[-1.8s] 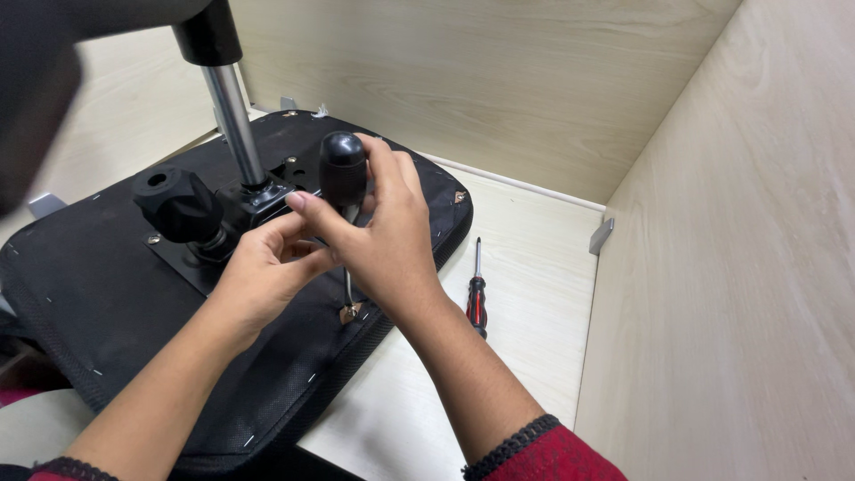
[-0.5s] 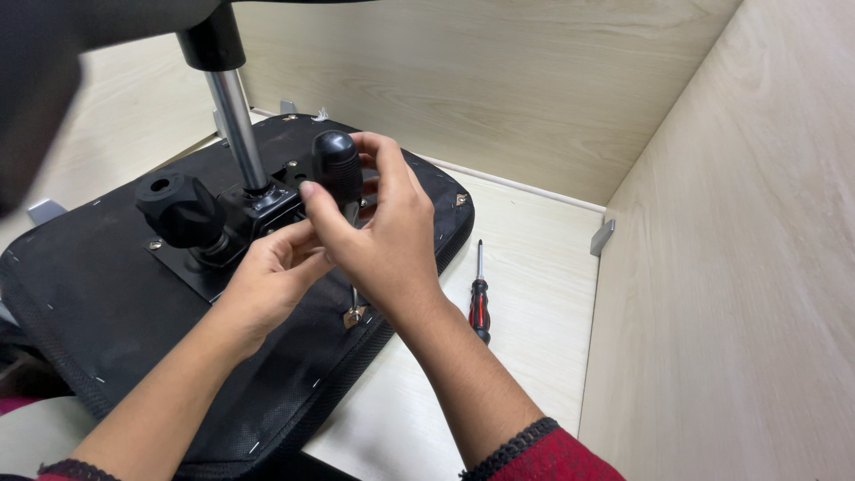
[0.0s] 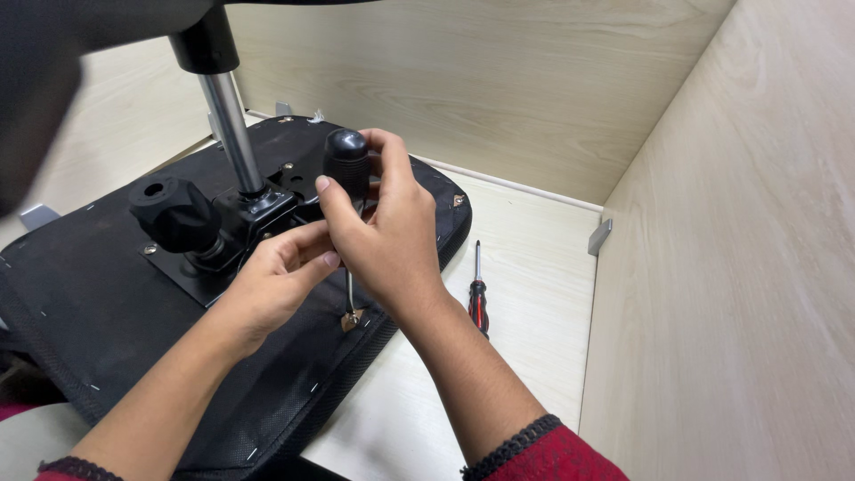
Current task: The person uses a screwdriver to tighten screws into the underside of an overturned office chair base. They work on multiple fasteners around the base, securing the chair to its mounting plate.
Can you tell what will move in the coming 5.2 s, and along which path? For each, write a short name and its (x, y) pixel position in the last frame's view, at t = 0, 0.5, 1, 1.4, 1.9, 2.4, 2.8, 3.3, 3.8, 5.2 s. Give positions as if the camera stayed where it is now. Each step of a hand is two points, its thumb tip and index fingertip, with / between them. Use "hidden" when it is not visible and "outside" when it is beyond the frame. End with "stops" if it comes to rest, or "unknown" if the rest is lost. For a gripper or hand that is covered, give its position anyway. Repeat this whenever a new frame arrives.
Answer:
black-handled screwdriver: (347, 195) (349, 198) (353, 201) (346, 195) (342, 198) (352, 203) (348, 197) (350, 208) (366, 198) (411, 187)
small metal screw: (351, 315) (348, 317) (355, 316) (353, 315) (350, 316) (348, 317) (347, 319) (359, 311) (356, 322) (378, 309)
left hand: (339, 255)/(349, 226) (348, 258)/(353, 219) (346, 246)/(354, 222) (340, 231)/(359, 213) (344, 249)/(349, 214) (343, 239)/(352, 214) (343, 233)/(365, 215) (351, 252)/(360, 222) (313, 267)/(329, 250) (385, 324)/(375, 318)
right hand: (323, 180)/(354, 142) (319, 191)/(369, 142) (299, 188)/(355, 141) (317, 185)/(359, 143) (317, 185)/(364, 131) (298, 185)/(351, 120) (327, 192)/(363, 137) (298, 191)/(334, 143) (334, 164)/(363, 130) (378, 148)/(408, 118)

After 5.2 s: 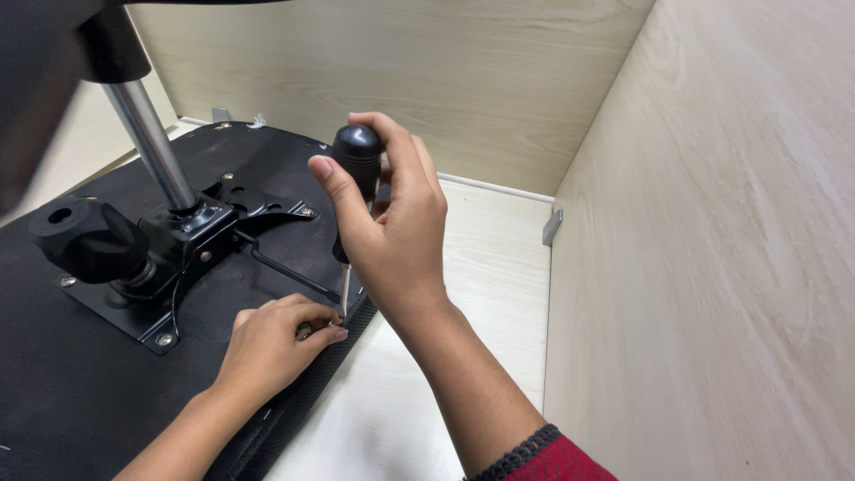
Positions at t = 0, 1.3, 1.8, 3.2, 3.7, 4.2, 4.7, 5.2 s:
black-handled screwdriver: (354, 198) (454, 249) (470, 251) (446, 240) (445, 230) (429, 229) (426, 239) (453, 207)
small metal screw: (335, 322) (420, 334) hidden hidden hidden hidden hidden (469, 335)
left hand: (344, 337)/(334, 331) (421, 341)/(411, 339) (446, 343)/(444, 348) (406, 328)/(410, 313) (361, 364)/(370, 288) (334, 366)/(362, 286) (300, 394)/(342, 303) (287, 323)/(279, 308)
right hand: (314, 160)/(346, 127) (505, 249)/(488, 268) (514, 252)/(504, 271) (494, 244)/(492, 263) (484, 226)/(483, 238) (475, 225)/(472, 235) (472, 230)/(468, 240) (492, 173)/(485, 188)

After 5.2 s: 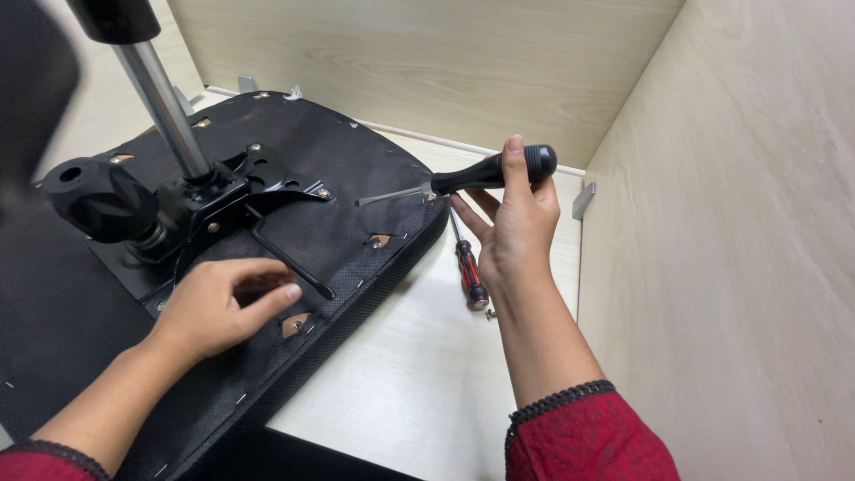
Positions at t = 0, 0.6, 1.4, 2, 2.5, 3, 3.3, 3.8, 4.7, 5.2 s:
black-handled screwdriver: (468, 178) (417, 166) (373, 171) (361, 164) (356, 155) (361, 152) (358, 157) (360, 152) (355, 156) (370, 152)
small metal screw: (378, 243) (378, 243) (378, 243) (359, 241) (354, 241) (350, 242) (351, 241) (354, 242) stops
left hand: (294, 293)/(287, 277) (317, 233)/(322, 221) (362, 235)/(364, 227) (373, 227)/(374, 225) (315, 201)/(341, 190) (310, 201)/(338, 189) (310, 202)/(338, 189) (303, 198)/(332, 188) (296, 209)/(326, 192) (299, 205)/(330, 190)
right hand: (511, 141)/(503, 159) (413, 138)/(438, 122) (337, 164)/(361, 130) (318, 151)/(357, 94) (323, 144)/(339, 80) (321, 133)/(338, 83) (313, 122)/(335, 83) (333, 114)/(352, 79) (342, 122)/(336, 73) (363, 111)/(357, 81)

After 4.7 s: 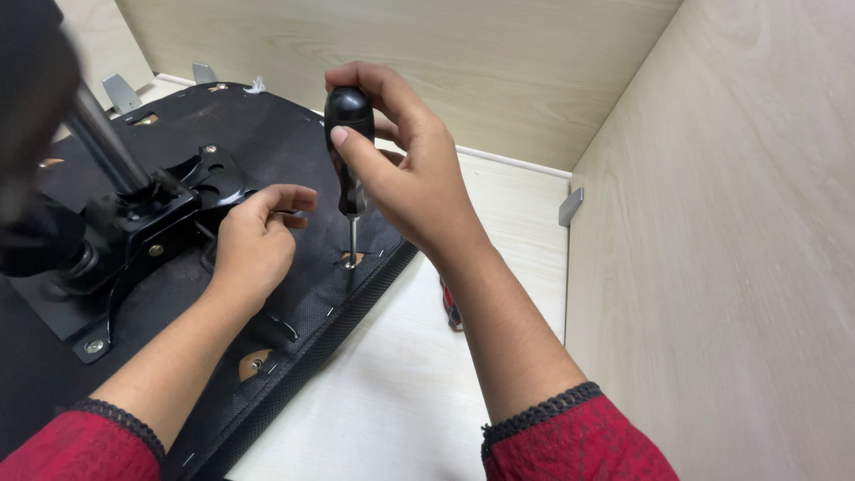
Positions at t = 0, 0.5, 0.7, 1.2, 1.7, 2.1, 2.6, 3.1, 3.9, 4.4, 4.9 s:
black-handled screwdriver: (350, 168) (366, 162) (369, 168) (352, 165) (337, 166) (329, 168) (336, 160) (342, 160) (342, 156) (346, 152) (334, 151)
left hand: (278, 218)/(312, 197) (281, 213)/(316, 195) (283, 213)/(317, 195) (285, 211)/(317, 198) (290, 215)/(322, 201) (291, 216)/(322, 204) (292, 219)/(324, 202) (294, 217)/(325, 203) (334, 175)/(359, 166) (347, 203)/(355, 171) (330, 188)/(346, 162)
right hand: (334, 130)/(326, 70) (359, 115)/(351, 79) (324, 132)/(350, 90) (306, 143)/(329, 75) (293, 152)/(308, 77) (302, 148)/(285, 79) (306, 128)/(309, 68) (320, 130)/(314, 69) (291, 144)/(327, 76) (307, 133)/(327, 57) (320, 143)/(316, 65)

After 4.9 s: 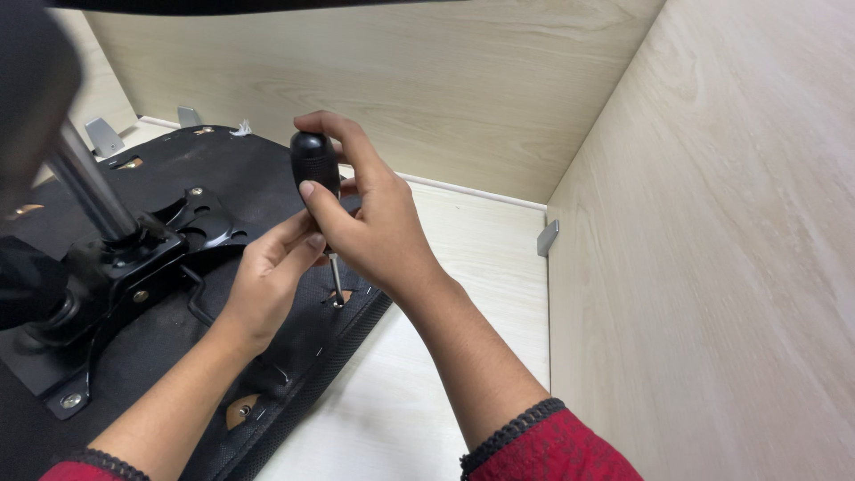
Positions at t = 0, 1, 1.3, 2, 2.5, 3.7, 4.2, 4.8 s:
left hand: (320, 236)/(334, 210) (329, 238)/(331, 216) (323, 232)/(337, 205) (317, 237)/(334, 214) (329, 250)/(330, 228) (330, 260)/(336, 240) (321, 247)/(331, 229) (316, 244)/(328, 229)
right hand: (312, 198)/(308, 130) (271, 192)/(306, 132) (309, 186)/(332, 133) (288, 191)/(333, 142) (284, 205)/(339, 154) (265, 208)/(320, 160) (288, 206)/(329, 167) (306, 201)/(335, 156)

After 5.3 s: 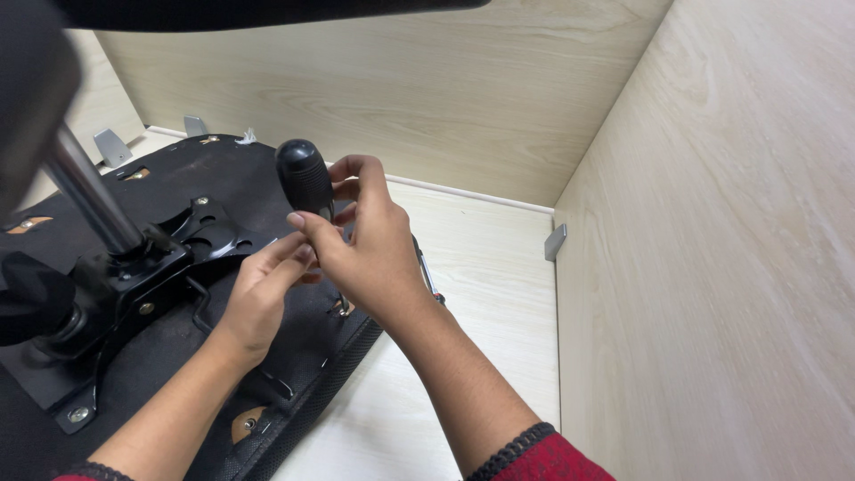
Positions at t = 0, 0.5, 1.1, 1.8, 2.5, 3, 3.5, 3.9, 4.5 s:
left hand: (309, 248)/(337, 236) (323, 256)/(335, 236) (327, 261)/(331, 239) (318, 258)/(333, 237) (321, 256)/(335, 246) (323, 257)/(333, 241) (319, 251)/(339, 242) (323, 258)/(337, 245) (324, 257)/(333, 238)
right hand: (293, 212)/(333, 170) (273, 220)/(315, 180) (282, 217)/(321, 180) (282, 217)/(326, 168) (280, 221)/(325, 185) (278, 220)/(343, 168) (305, 205)/(337, 164) (278, 216)/(327, 173) (286, 210)/(325, 170)

